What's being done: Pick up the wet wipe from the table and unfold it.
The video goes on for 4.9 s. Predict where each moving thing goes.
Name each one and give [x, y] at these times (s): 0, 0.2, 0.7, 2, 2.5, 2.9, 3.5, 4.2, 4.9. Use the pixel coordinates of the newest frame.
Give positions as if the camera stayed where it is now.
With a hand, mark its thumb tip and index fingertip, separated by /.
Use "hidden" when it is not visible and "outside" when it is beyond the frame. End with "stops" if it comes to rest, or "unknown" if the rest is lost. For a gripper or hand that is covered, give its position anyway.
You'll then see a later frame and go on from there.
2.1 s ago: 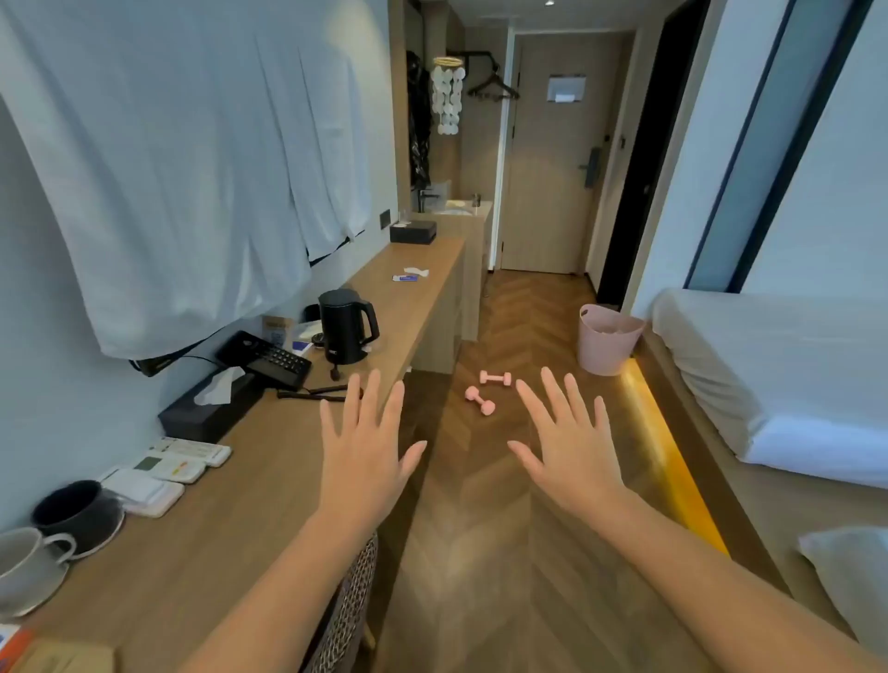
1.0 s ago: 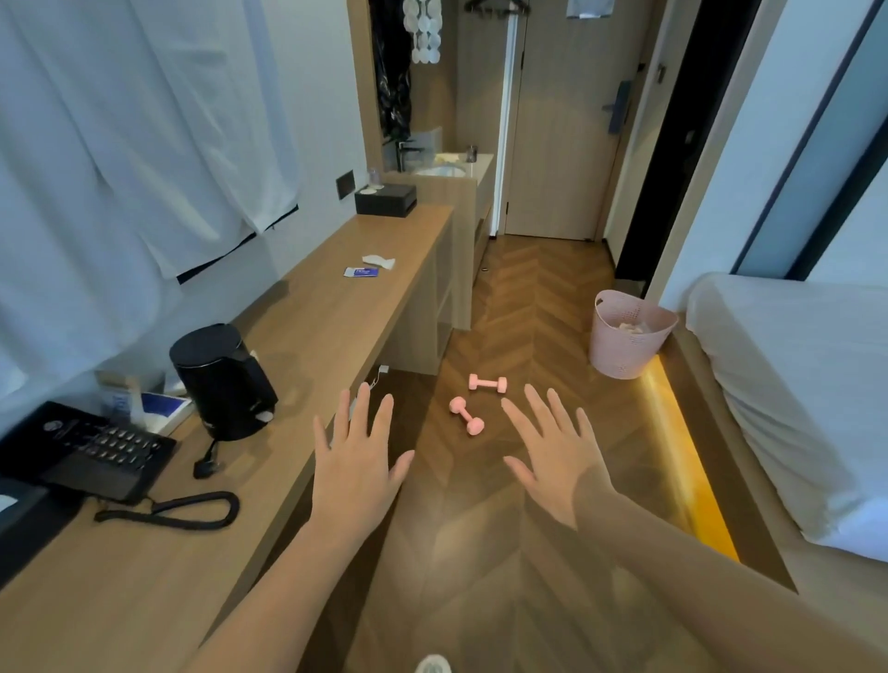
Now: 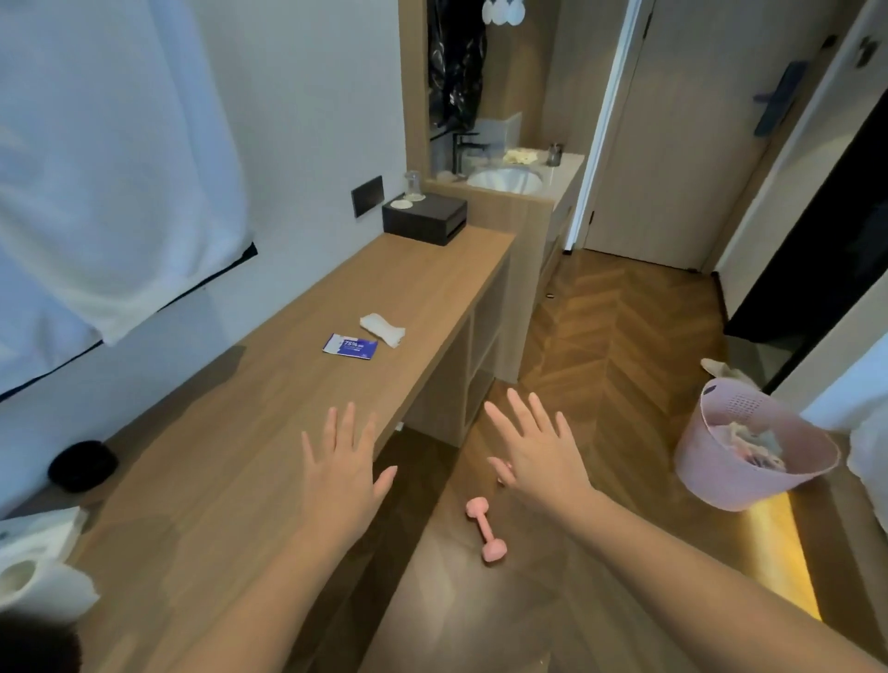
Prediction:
white wet wipe: [383, 329] [383, 329] [383, 329] [394, 306] [408, 344] [399, 352] [392, 344] [412, 334] [476, 337]
left hand: [398, 459]/[371, 407] [395, 413]/[367, 375] [384, 340]/[364, 321] [378, 303]/[374, 302] [394, 340]/[395, 344] [389, 346]/[384, 344] [376, 338]/[373, 334] [395, 323]/[393, 324] [442, 324]/[440, 326]
right hand: [485, 451]/[488, 398] [472, 399]/[471, 354] [417, 335]/[409, 309] [412, 309]/[410, 301] [401, 329]/[403, 330] [397, 337]/[398, 337] [403, 330]/[397, 328] [414, 310]/[416, 320] [469, 321]/[473, 330]

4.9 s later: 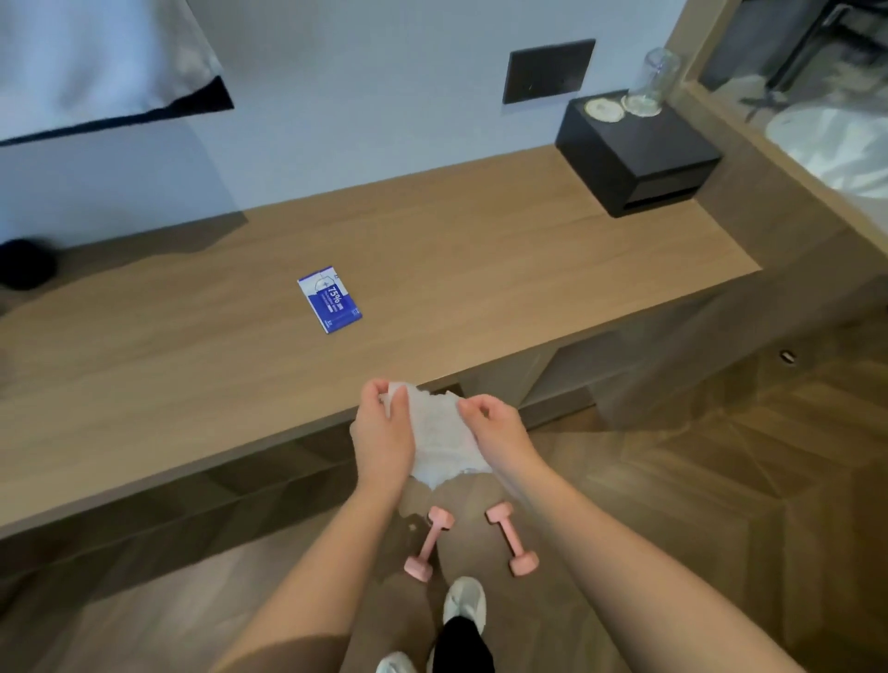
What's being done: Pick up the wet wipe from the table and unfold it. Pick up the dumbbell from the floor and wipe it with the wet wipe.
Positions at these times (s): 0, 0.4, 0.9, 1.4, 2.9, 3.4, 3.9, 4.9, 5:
white wet wipe: [438, 436] [430, 527] [445, 549] [462, 545] [443, 569] [415, 567] [396, 563] stops
pink dumbbell: [429, 543] [429, 543] [429, 543] [429, 543] [429, 586] [413, 593] [404, 599] stops
left hand: [394, 383]/[392, 382] [406, 492]/[414, 512] [416, 526]/[416, 535] [443, 545]/[444, 551] [448, 566]/[444, 571] [428, 571]/[427, 580] [420, 582]/[418, 585] stops
right hand: [460, 398]/[454, 418] [470, 484]/[462, 503] [457, 525]/[455, 546] [473, 522]/[467, 528] [439, 581]/[447, 574] [427, 572]/[410, 562] [415, 567]/[399, 559] stops

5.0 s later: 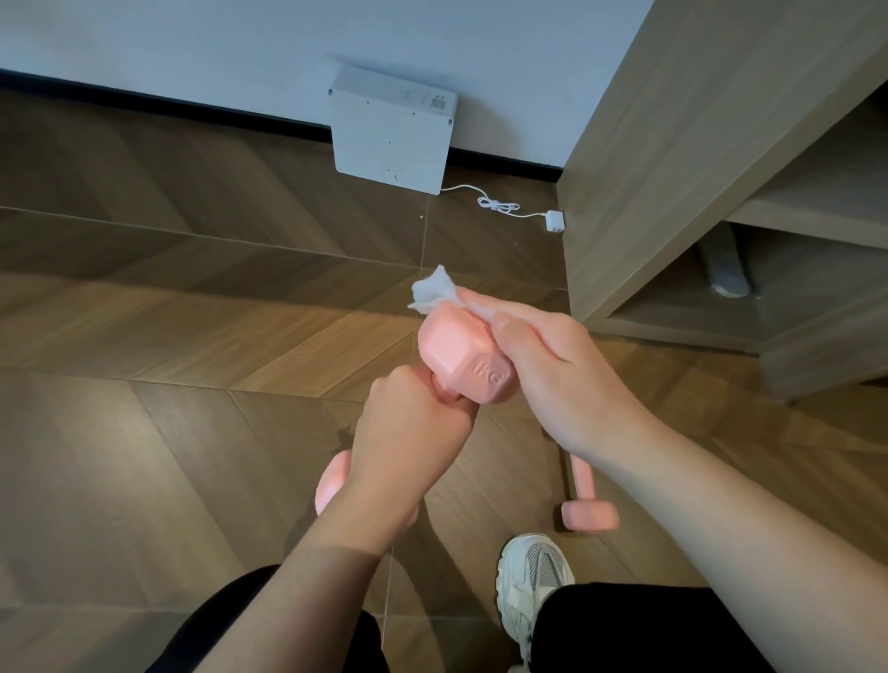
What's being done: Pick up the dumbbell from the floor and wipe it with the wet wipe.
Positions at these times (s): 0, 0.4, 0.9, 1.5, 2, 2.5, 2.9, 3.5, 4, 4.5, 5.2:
white wet wipe: [438, 291] [424, 305] [471, 295] [453, 316] [495, 333] [450, 302] [481, 333] [521, 341] [609, 274] [500, 304] [532, 283]
pink dumbbell: [412, 423] [403, 414] [400, 404] [401, 403] [409, 411] [408, 411] [426, 425] [451, 412] [545, 295] [444, 319] [463, 296]
left hand: [467, 387]/[452, 400] [451, 362]/[443, 390] [446, 373]/[436, 390] [442, 358]/[432, 386] [452, 372]/[440, 394] [463, 379]/[446, 403] [471, 405]/[455, 422] [496, 400]/[484, 409] [534, 340]/[541, 332] [433, 257]/[435, 302] [463, 238]/[463, 284]
right hand: [493, 315]/[452, 294] [465, 339]/[432, 294] [497, 308]/[449, 294] [484, 330]/[438, 301] [508, 318]/[467, 345] [489, 313]/[441, 300] [528, 316]/[482, 319] [547, 341]/[525, 333] [628, 271]/[608, 270] [525, 306]/[494, 316] [569, 294]/[539, 307]

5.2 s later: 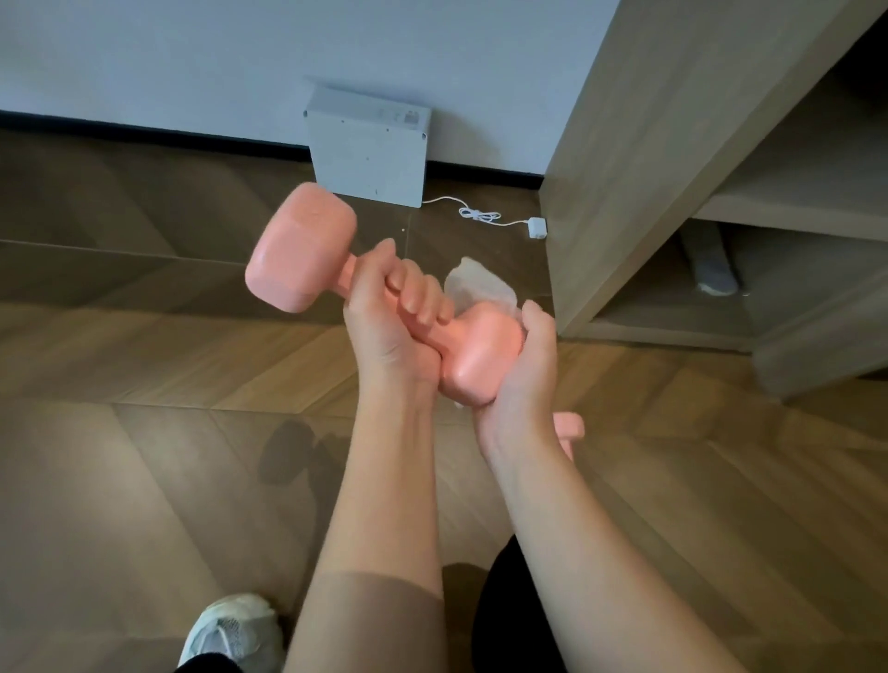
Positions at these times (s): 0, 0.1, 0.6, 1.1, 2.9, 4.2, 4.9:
white wet wipe: [479, 289] [490, 274] [429, 320] [423, 326] [426, 365] [441, 345] [448, 351]
pink dumbbell: [394, 304] [396, 301] [351, 366] [324, 365] [334, 377] [345, 359] [338, 388]
left hand: [399, 246]/[394, 292] [397, 243]/[392, 287] [343, 316]/[345, 354] [312, 308]/[309, 348] [319, 320]/[317, 350] [320, 306]/[331, 331] [307, 320]/[309, 370]
right hand: [515, 298]/[488, 313] [525, 292]/[500, 302] [478, 317]/[452, 344] [455, 333]/[430, 336] [450, 357]/[423, 345] [402, 428]/[417, 335] [436, 419]/[435, 351]

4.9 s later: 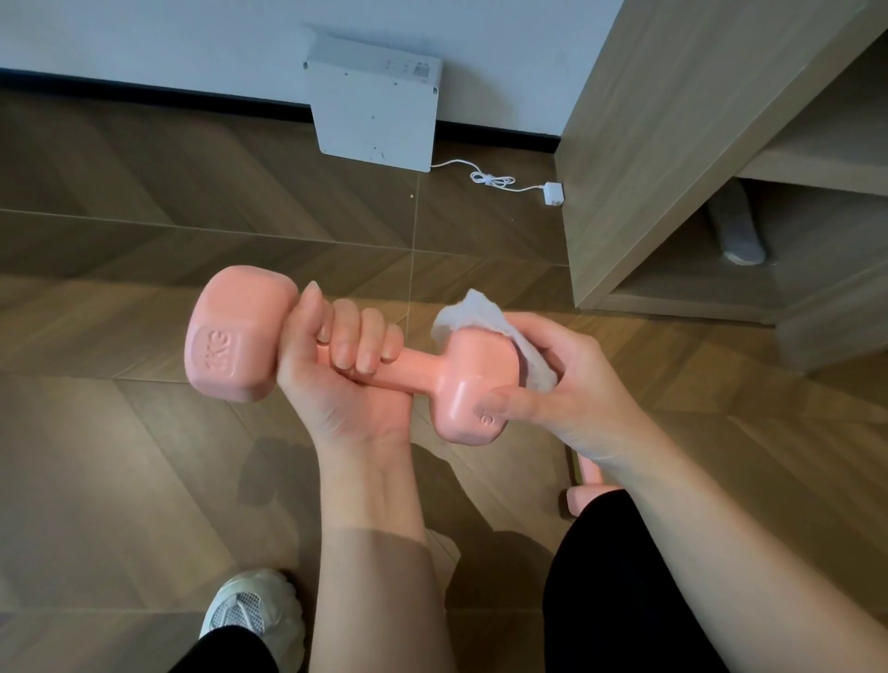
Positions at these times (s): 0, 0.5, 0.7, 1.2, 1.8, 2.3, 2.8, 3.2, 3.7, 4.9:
white wet wipe: [488, 321] [487, 344] [487, 340] [484, 329] [484, 352] [510, 340] [515, 340] [526, 333] [540, 318] [482, 334]
pink dumbbell: [364, 362] [367, 368] [363, 367] [360, 364] [364, 371] [387, 354] [389, 364] [399, 369] [420, 339] [373, 369]
left hand: [327, 286]/[332, 342] [332, 289]/[334, 343] [326, 287]/[327, 337] [324, 289]/[319, 335] [332, 299]/[326, 338] [364, 287]/[360, 310] [352, 287]/[355, 339] [358, 301]/[362, 347] [388, 272]/[387, 310] [338, 293]/[348, 347]
right hand: [476, 396]/[472, 321] [462, 405]/[457, 319] [449, 444]/[455, 320] [448, 436]/[453, 326] [455, 424]/[449, 325] [464, 443]/[474, 314] [488, 402]/[484, 320] [508, 380]/[501, 309] [496, 427]/[508, 297] [479, 365]/[462, 334]

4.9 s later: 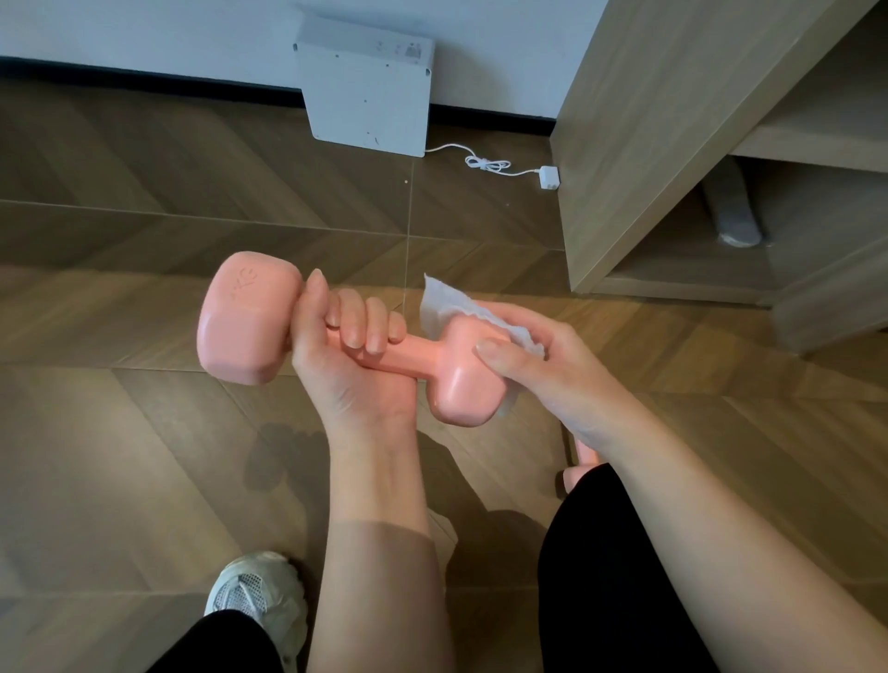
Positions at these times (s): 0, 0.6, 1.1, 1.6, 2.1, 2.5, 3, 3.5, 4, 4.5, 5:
white wet wipe: [475, 311] [469, 321] [464, 329] [487, 314] [506, 307] [494, 321] [500, 319] [477, 331] [467, 330] [461, 366] [545, 274]
pink dumbbell: [366, 347] [382, 359] [379, 354] [376, 348] [390, 335] [386, 351] [388, 344] [378, 352] [366, 344] [386, 331] [449, 214]
left hand: [330, 272]/[340, 324] [341, 298]/[356, 343] unknown

